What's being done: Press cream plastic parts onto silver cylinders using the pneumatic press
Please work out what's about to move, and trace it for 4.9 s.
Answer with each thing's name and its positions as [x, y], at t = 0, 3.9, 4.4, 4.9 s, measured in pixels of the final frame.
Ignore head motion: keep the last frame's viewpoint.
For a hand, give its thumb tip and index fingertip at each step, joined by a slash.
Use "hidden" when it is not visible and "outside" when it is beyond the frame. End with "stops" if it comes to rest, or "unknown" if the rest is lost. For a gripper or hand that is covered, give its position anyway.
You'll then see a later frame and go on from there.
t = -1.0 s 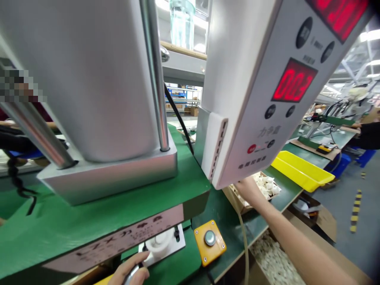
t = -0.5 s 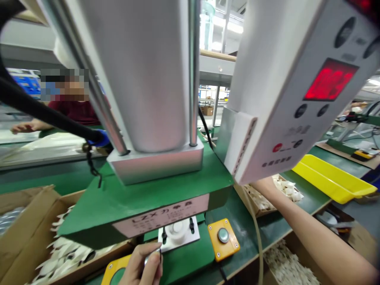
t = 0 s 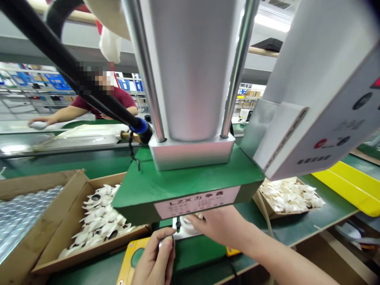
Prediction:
right hand: [193, 215]/[193, 210] [269, 175]/[262, 176] unknown

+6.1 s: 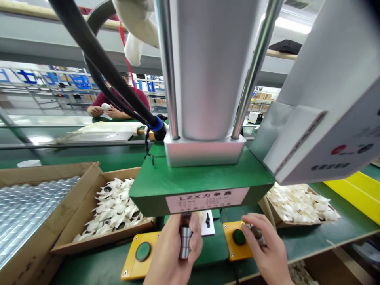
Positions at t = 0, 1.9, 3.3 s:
bunch of silver cylinders: [185, 241] [140, 245] hidden
silver cylinder: [256, 233] [237, 235] hidden
left hand: [185, 205]/[191, 227] [146, 218]/[145, 230] [176, 228]/[173, 219]
right hand: [247, 229]/[243, 221] [225, 234]/[220, 219] [151, 226]/[144, 222]

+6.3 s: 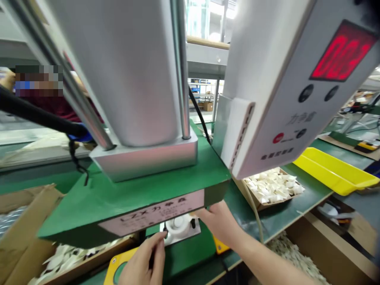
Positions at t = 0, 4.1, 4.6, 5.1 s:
right hand: [192, 206]/[188, 201] [217, 221]/[214, 209] [252, 184]/[245, 180] [226, 196]/[221, 192]

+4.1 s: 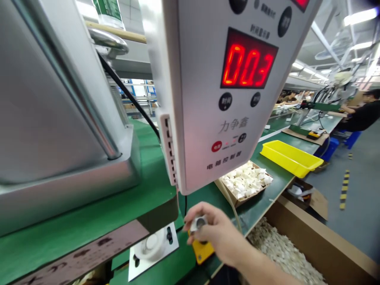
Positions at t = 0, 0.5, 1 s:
right hand: [193, 235]/[190, 222] [230, 184]/[224, 181] [201, 205]/[196, 201]

